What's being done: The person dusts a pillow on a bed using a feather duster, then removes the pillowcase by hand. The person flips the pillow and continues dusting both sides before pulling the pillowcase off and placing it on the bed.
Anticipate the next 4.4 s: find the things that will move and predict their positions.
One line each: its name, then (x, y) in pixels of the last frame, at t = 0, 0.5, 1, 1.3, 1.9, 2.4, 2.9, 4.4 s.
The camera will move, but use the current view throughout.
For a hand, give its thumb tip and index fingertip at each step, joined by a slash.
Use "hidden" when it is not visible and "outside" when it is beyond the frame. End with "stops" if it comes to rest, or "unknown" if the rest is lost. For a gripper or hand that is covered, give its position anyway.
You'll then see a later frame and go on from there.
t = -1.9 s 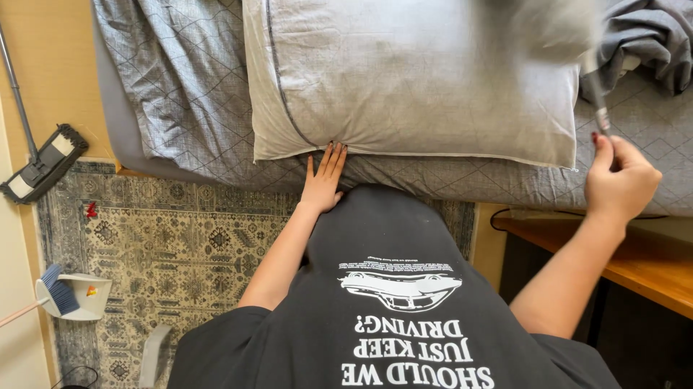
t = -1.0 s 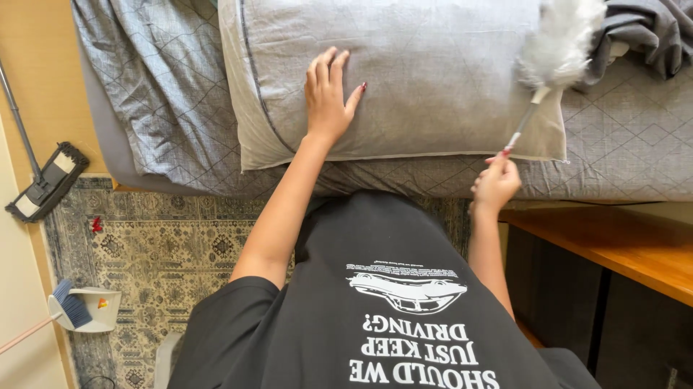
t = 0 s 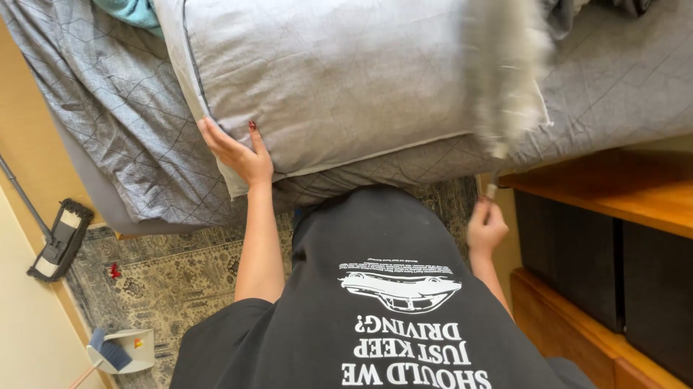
white feather duster: (500, 108) (281, 174) (561, 141) (327, 125) (679, 90) outside outside outside
light grey pillowcase: (352, 73) (371, 74) (369, 60) (373, 56) (373, 55) (371, 80) (359, 94) (393, 7)
cream white pillow: (352, 73) (371, 74) (369, 60) (373, 56) (373, 55) (371, 80) (359, 94) (393, 7)
left hand: (252, 124)/(204, 121) (226, 107)/(201, 129) (253, 114)/(260, 114) (258, 116)/(268, 114) (248, 124)/(245, 126) (198, 50)/(216, 68) (195, 25)/(198, 57) (277, 110)/(261, 133)
right hand: (481, 199)/(480, 207) (387, 222)/(398, 226) (490, 193)/(473, 207) (411, 200)/(409, 202) (586, 160)/(562, 178) outside outside/(525, 5) (473, 82)/(464, 90)

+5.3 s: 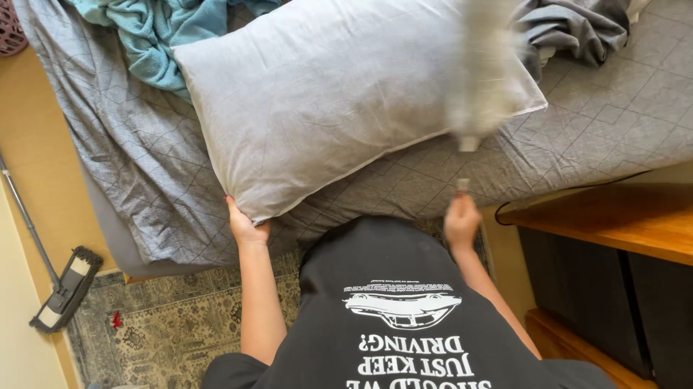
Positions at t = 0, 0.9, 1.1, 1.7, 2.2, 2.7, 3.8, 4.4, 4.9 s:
white feather duster: (476, 97) (341, 113) (342, 182) (401, 101) (285, 142) (446, 64) outside (219, 78) (240, 179)
light grey pillowcase: (346, 97) (357, 101) (361, 97) (358, 91) (358, 91) (358, 91) (358, 91) (358, 91) (363, 78)
cream white pillow: (346, 97) (357, 101) (361, 97) (358, 91) (358, 91) (358, 91) (358, 91) (358, 91) (363, 78)
left hand: (225, 195)/(241, 182) (253, 201)/(262, 209) (253, 200)/(261, 209) (250, 153)/(226, 148) (267, 144)/(238, 133) (269, 144)/(238, 129) (270, 148)/(242, 137) (271, 156)/(245, 142) (267, 209)/(278, 212)
right hand: (457, 198)/(453, 202) (421, 198)/(423, 201) (432, 215)/(433, 218) (447, 194)/(444, 197) (375, 160)/(376, 160) (451, 146)/(446, 150) (574, 2)/(572, 8) (333, 98)/(326, 97) (327, 185)/(327, 181)

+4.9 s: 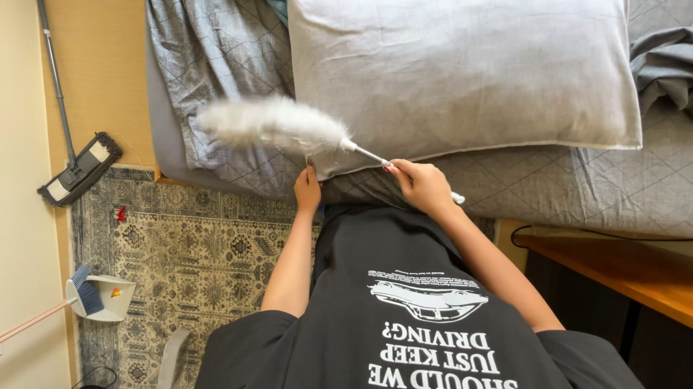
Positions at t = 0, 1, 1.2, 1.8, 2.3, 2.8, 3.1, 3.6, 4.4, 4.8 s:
white feather duster: (309, 130) (367, 136) (317, 187) (601, 215) (640, 210) (441, 128) outside (635, 66) outside outside
light grey pillowcase: (460, 65) (447, 104) (448, 103) (434, 93) (436, 82) (451, 78) (451, 78) (451, 78) (451, 78) (463, 74)
cream white pillow: (460, 65) (447, 104) (448, 103) (434, 93) (436, 82) (451, 78) (451, 78) (451, 78) (451, 78) (463, 74)
left hand: (311, 165)/(319, 171) (315, 168)/(323, 180) (316, 177)/(323, 172) (320, 174)/(325, 186) (317, 171)/(320, 181) (384, 108)/(357, 86) (405, 93)/(378, 66) (407, 91)/(383, 65) (405, 95)/(381, 69) (309, 99)/(290, 115)
right hand: (393, 167)/(394, 163) (399, 205)/(401, 208) (383, 243)/(390, 245) (517, 237)/(496, 240) (546, 240)/(525, 244) (496, 193)/(490, 193) (613, 205)/(591, 211) (617, 171)/(601, 177) outside outside

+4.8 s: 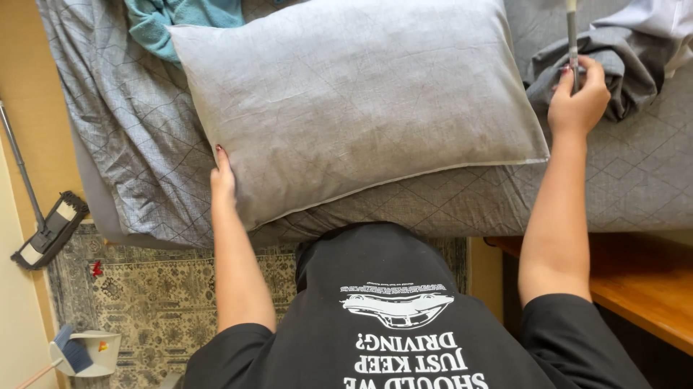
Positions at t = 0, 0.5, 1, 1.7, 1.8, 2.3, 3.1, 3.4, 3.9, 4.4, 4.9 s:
white feather duster: (571, 16) (485, 12) (485, 12) (485, 12) hidden hidden hidden hidden hidden hidden hidden
light grey pillowcase: (363, 97) (358, 98) (353, 101) (353, 103) (356, 104) (341, 108) (331, 136) (334, 136) (312, 141) (311, 138) (283, 135)
cream white pillow: (363, 97) (358, 98) (353, 101) (353, 103) (356, 104) (341, 108) (331, 136) (334, 136) (312, 141) (311, 138) (283, 135)
left hand: (213, 149)/(204, 164) (232, 161)/(247, 173) (267, 188)/(280, 216) (325, 215)/(313, 229) (316, 211)/(307, 219) (223, 110)/(259, 108) (210, 139)/(208, 141) (226, 164)/(221, 166) (217, 168)/(223, 160) (266, 208)/(270, 199) (264, 213)/(274, 205)
right hand: (573, 68)/(574, 60) (471, 88)/(494, 73) (349, 142)/(365, 109) (275, 165)/(288, 104) (298, 156)/(292, 115) (295, 166)/(287, 131) (210, 181)/(203, 159) (232, 185)/(225, 168) (239, 230)/(236, 219) (317, 247)/(332, 250) (268, 196)/(278, 191)

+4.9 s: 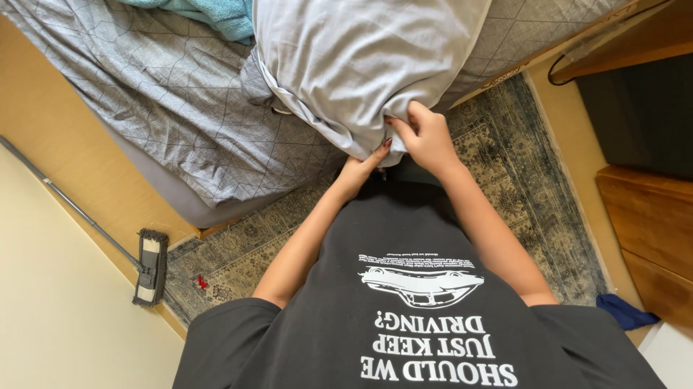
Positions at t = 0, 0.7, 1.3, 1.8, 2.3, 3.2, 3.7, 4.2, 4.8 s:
light grey pillowcase: (363, 59) (370, 58) (411, 64) (435, 58) (444, 54) (468, 38) (417, 50) (444, 18) (422, 37)
cream white pillow: (363, 59) (370, 58) (419, 158) (414, 155) (370, 154) (381, 102) (329, 142) (318, 104) (279, 107)
left hand: (383, 147)/(384, 139) (359, 131)/(353, 107) (295, 121)/(298, 88) (325, 99)/(328, 92) (347, 125)/(352, 108) outside (264, 173)/(296, 159) (249, 108)/(267, 110) (325, 179)/(319, 172)
right hand: (389, 121)/(394, 114) (415, 125)/(413, 139) (505, 115)/(502, 117) (355, 169)/(348, 152) (362, 142)/(356, 121) (371, 178)/(364, 142) (373, 134)/(375, 98) (411, 60)/(395, 52) (340, 178)/(351, 131)

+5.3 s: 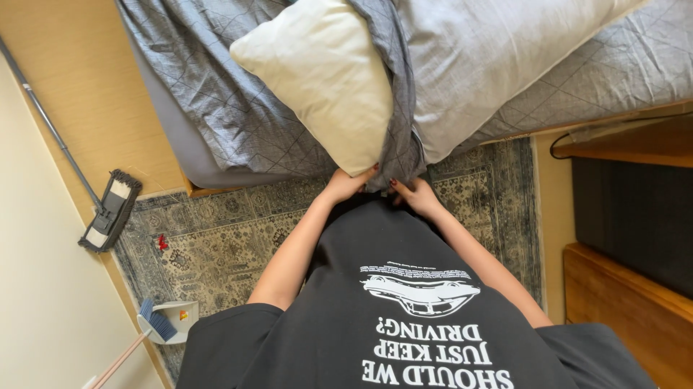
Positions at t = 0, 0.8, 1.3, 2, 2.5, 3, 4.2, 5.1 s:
light grey pillowcase: (476, 65) (502, 49) (510, 16) outside outside outside outside (450, 19)
cream white pillow: (330, 81) (353, 88) (345, 79) (340, 87) (335, 71) (335, 27) (321, 98) (315, 101)
left hand: (375, 169)/(370, 167) (331, 153)/(336, 160) (343, 129)/(312, 146) outside outside/(306, 8) outside (364, 158)/(384, 154) (340, 176)/(350, 177)
right hand: (392, 182)/(397, 192) (478, 128)/(475, 131) (498, 64)/(499, 66) outside outside outside (432, 107)/(437, 126) (523, 84)/(517, 93)

